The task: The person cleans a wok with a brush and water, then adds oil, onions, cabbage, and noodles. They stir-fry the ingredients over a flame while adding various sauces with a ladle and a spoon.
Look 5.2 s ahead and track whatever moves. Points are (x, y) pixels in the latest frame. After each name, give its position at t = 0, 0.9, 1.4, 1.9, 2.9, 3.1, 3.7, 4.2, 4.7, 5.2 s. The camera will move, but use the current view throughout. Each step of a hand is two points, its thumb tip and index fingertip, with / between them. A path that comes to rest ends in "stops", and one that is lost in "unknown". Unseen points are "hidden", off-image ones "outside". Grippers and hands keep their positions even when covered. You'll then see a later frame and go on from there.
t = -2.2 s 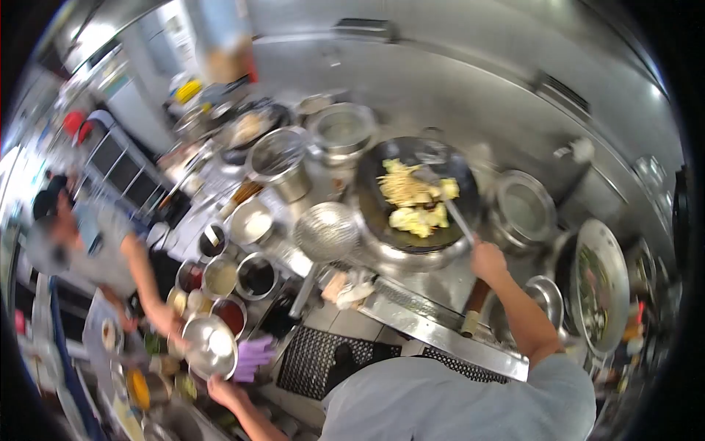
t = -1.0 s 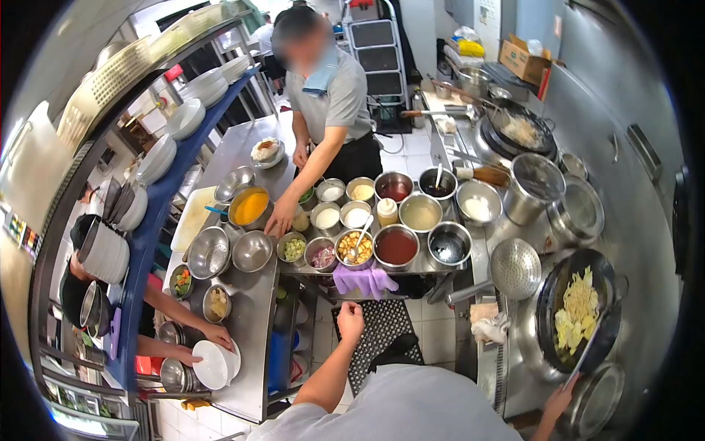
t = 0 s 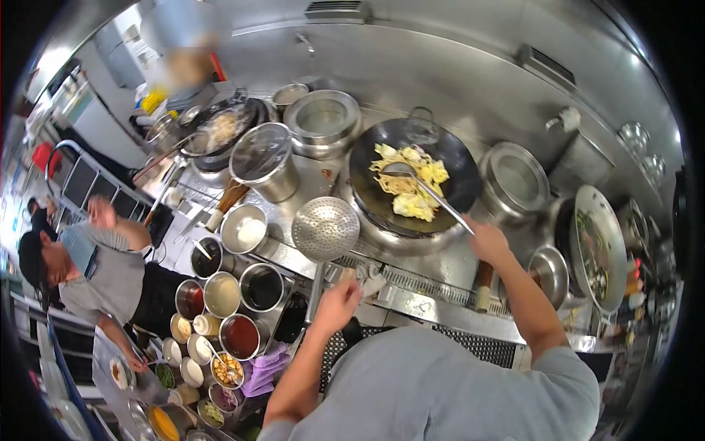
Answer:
long steel ladle: (434, 195) (490, 199) (506, 207) (502, 213) (482, 227) (468, 226) (460, 217) (470, 240) (465, 240) (449, 227)
black wok: (414, 179) (414, 179) (414, 179) (414, 179) (414, 179) (412, 177) (406, 201) (404, 200) (402, 195) (399, 210)
noodles and cabbage: (410, 183) (410, 183) (410, 183) (410, 183) (410, 183) (410, 183) (411, 165) (406, 209) (400, 191) (409, 186)
left hand: (359, 293)/(354, 289) (433, 324)/(430, 314) (430, 315)/(432, 313) (428, 313)/(431, 315) (424, 252)/(418, 247) (425, 237)/(414, 235) (421, 285)/(413, 286) (429, 270)/(419, 273) (421, 277)/(414, 281) (414, 293)/(407, 295)
right hand: (476, 238)/(470, 218) (513, 268)/(518, 246) (526, 276)/(530, 259) (523, 275)/(527, 258) (528, 271)/(520, 251) (511, 265)/(500, 247) (500, 266)/(491, 244) (517, 272)/(501, 253) (514, 288)/(504, 264) (499, 274)/(487, 253)

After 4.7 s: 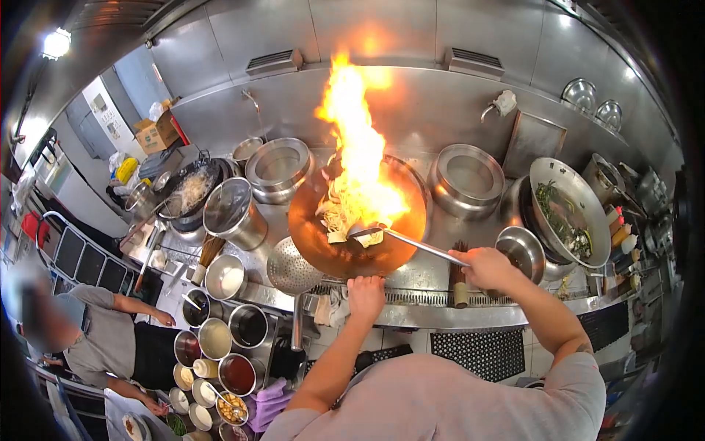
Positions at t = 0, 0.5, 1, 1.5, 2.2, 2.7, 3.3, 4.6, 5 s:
long steel ladle: (410, 240) (396, 233) (412, 206) (420, 195) (423, 194) (302, 170) (265, 162) (338, 158) (385, 171)
black wok: (358, 218) (358, 233) (364, 201) stops
noodles and cabbage: (352, 215) (358, 208) (362, 204) stops
left hand: (383, 285)/(377, 290) (380, 301)/(374, 304) (386, 264)/(378, 256) (423, 331)/(421, 329) (411, 330)/(412, 325) (337, 391)/(336, 393) (308, 418)/(309, 423) (319, 424)/(319, 431) (321, 421)/(321, 428)
right hand: (470, 270)/(454, 252) (455, 263)/(438, 247) (458, 246)/(450, 226) (458, 237)/(455, 219) (461, 234)/(457, 214) (322, 190)/(319, 183) (273, 180)/(277, 179) (356, 156)/(358, 161) (405, 194)/(405, 191)

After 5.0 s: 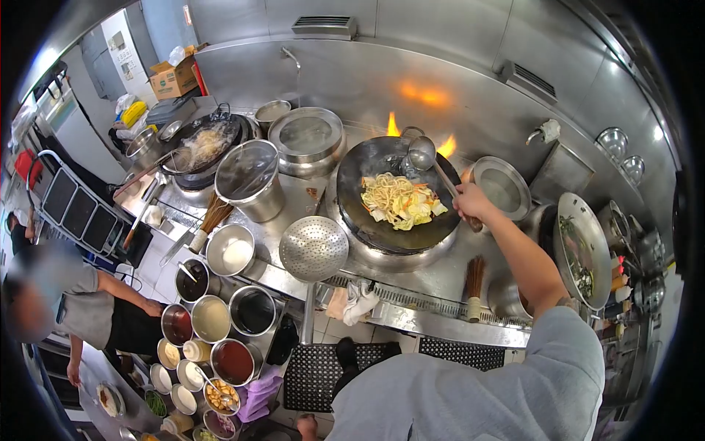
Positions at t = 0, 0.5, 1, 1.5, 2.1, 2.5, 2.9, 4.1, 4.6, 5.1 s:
long steel ladle: (439, 172) (374, 143) (294, 138) (303, 127) (394, 142) (431, 178) (427, 155) (310, 127) (372, 136) (439, 182)
left hand: (309, 413)/(308, 421) (304, 405)/(301, 407) (290, 405)/(291, 409) (287, 397)/(288, 402) (309, 411)/(309, 416) (314, 410)/(313, 414) (313, 407)/(311, 409) (281, 400)/(281, 404) (300, 413)/(296, 416) (324, 394)/(321, 392)
right hand: (456, 201)/(454, 197) (397, 184)/(395, 165) (298, 159)/(301, 159) (310, 127)/(311, 129) (411, 147)/(411, 153) (448, 200)/(445, 199) (456, 211)/(452, 189) (316, 125)/(318, 127) (390, 139)/(391, 145) (467, 213)/(458, 202)

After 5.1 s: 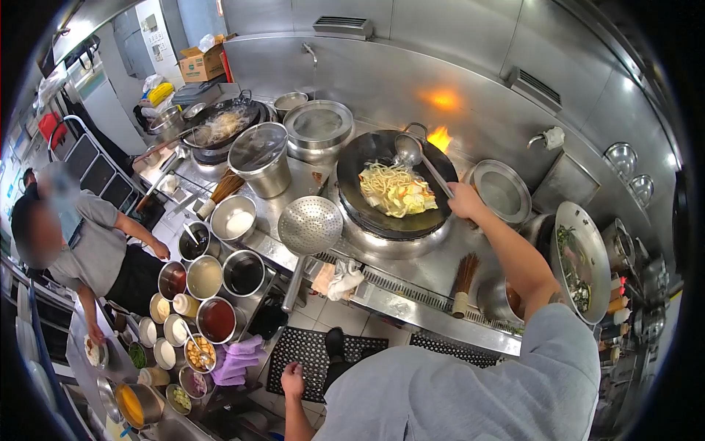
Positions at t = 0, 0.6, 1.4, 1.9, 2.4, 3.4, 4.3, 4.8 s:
long steel ladle: (428, 168) (446, 209) (441, 210) (442, 184) (418, 196) (403, 190) (278, 243) (193, 253)
metal sauce spoon: (191, 234) (191, 234) (191, 234) (191, 234) (189, 235) (188, 246) (182, 252) (175, 245)
left hand: (299, 368)/(297, 366) (313, 394)/(309, 393) (312, 411)/(308, 411) (241, 372)/(238, 368) (176, 239)/(172, 234) (175, 246)/(177, 248) (160, 259)/(163, 259) (150, 252)/(153, 253)
right hand: (453, 199)/(446, 189) (488, 249)/(477, 227) (475, 254)/(466, 233) (446, 235)/(449, 226) (438, 229)/(421, 224) (403, 235)/(407, 235) (315, 289)/(312, 290) (205, 267)/(205, 271)

